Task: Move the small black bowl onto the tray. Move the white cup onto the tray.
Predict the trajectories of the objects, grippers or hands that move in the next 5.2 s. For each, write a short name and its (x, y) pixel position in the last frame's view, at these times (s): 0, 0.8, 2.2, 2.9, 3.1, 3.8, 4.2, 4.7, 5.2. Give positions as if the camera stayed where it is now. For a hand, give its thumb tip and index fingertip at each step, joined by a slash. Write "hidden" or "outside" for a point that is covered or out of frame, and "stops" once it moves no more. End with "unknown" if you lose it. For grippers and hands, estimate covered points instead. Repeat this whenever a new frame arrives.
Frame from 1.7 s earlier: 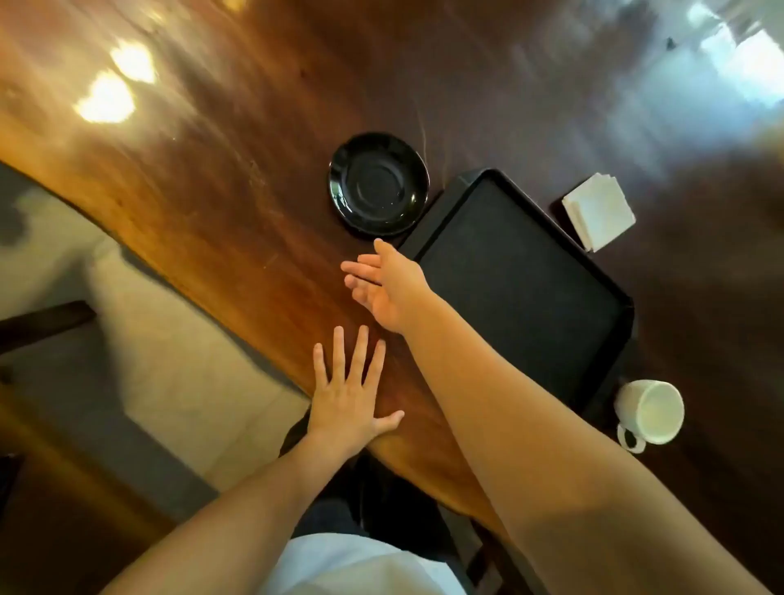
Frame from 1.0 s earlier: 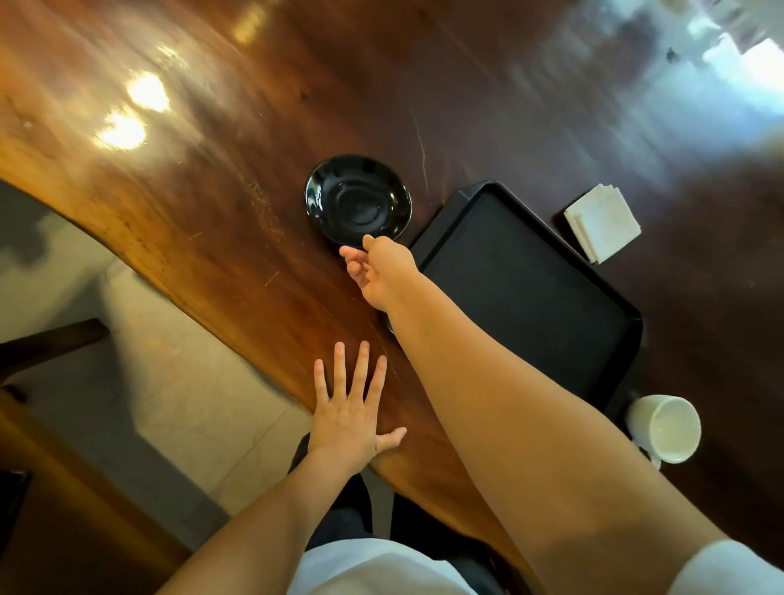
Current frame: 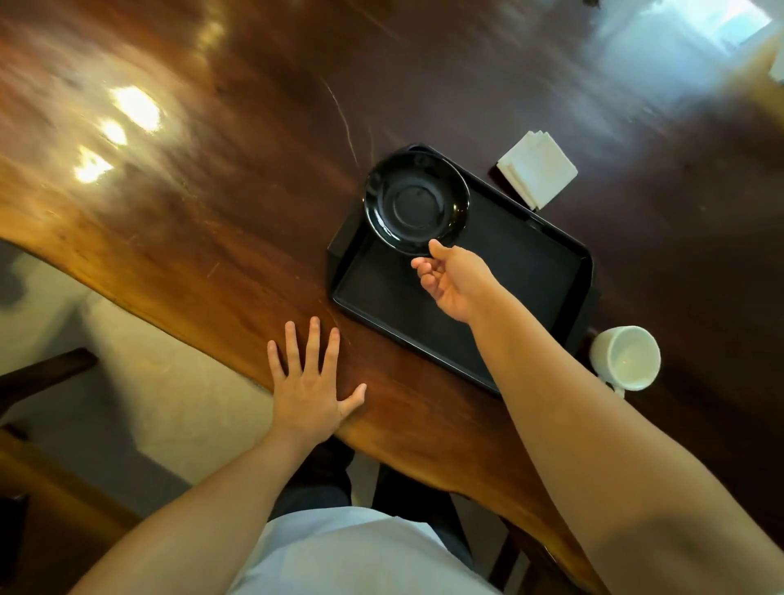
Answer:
small black bowl: (416, 202) (435, 210) stops
white cup: (626, 358) (626, 358) (626, 358) (631, 358) (633, 358) (641, 333) (615, 287) (577, 279) (562, 278)
left hand: (364, 388)/(331, 333) (364, 386)/(332, 333) (432, 429)/(427, 379) (447, 444)/(442, 393) stops
right hand: (429, 248)/(422, 255) (443, 243)/(438, 250) (599, 400)/(589, 395) (612, 385)/(602, 385) (606, 382)/(588, 382) (610, 364)/(598, 360) (590, 322)/(578, 322) (556, 313)/(539, 311) (538, 308)/(521, 308)

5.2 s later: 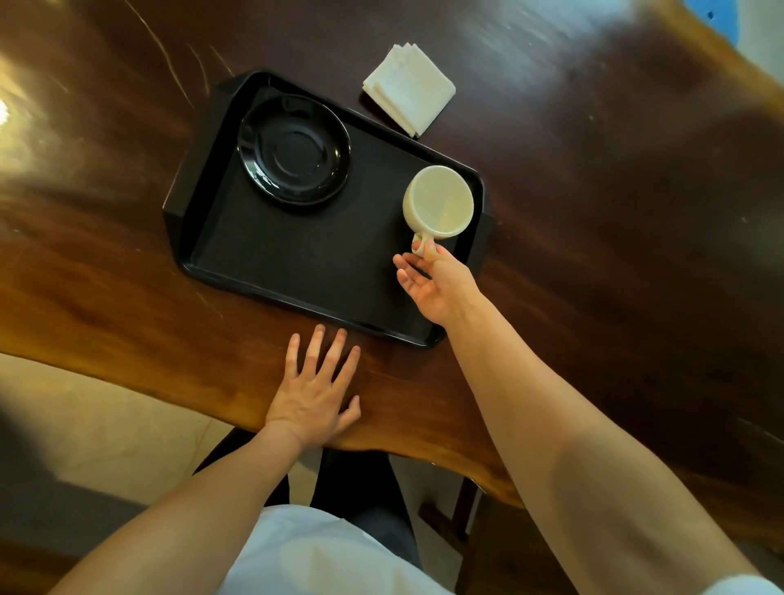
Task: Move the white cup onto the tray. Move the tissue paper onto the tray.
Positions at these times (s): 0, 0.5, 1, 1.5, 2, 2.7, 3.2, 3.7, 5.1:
stack of white tissue paper: (409, 90) (409, 90) (409, 90) (409, 90) (409, 86) (416, 83) (402, 156) (356, 234) (342, 261)
left hand: (360, 399)/(350, 349) (364, 397)/(354, 347) (360, 395)/(350, 352) (362, 386)/(352, 345) stops
right hand: (422, 242)/(408, 245) (425, 239)/(421, 247) (457, 163)/(452, 175) (408, 103)/(422, 126) (414, 126)/(428, 118) (426, 125)/(435, 97) (409, 202)/(426, 169) (382, 265)/(384, 227) (406, 271)/(412, 261)

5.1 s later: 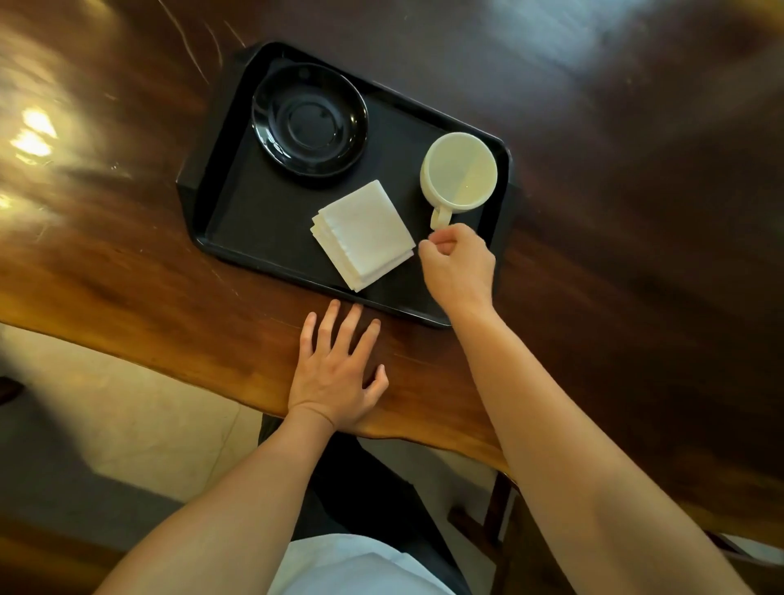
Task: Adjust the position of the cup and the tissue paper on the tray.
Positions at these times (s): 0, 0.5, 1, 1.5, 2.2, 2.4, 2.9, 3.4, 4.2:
small black bowl: (310, 120) (310, 120) (310, 120) (310, 120) (309, 117) (307, 106) stops
white cup: (458, 173) (459, 171) (489, 158) stops
right hand: (427, 240)/(434, 232) (434, 216)/(432, 221) (466, 200)/(463, 207) (445, 227)/(437, 233) (325, 181)/(320, 187) (330, 178)/(323, 176) (377, 211)/(395, 192) (387, 250)/(388, 250) (380, 271)/(385, 276)

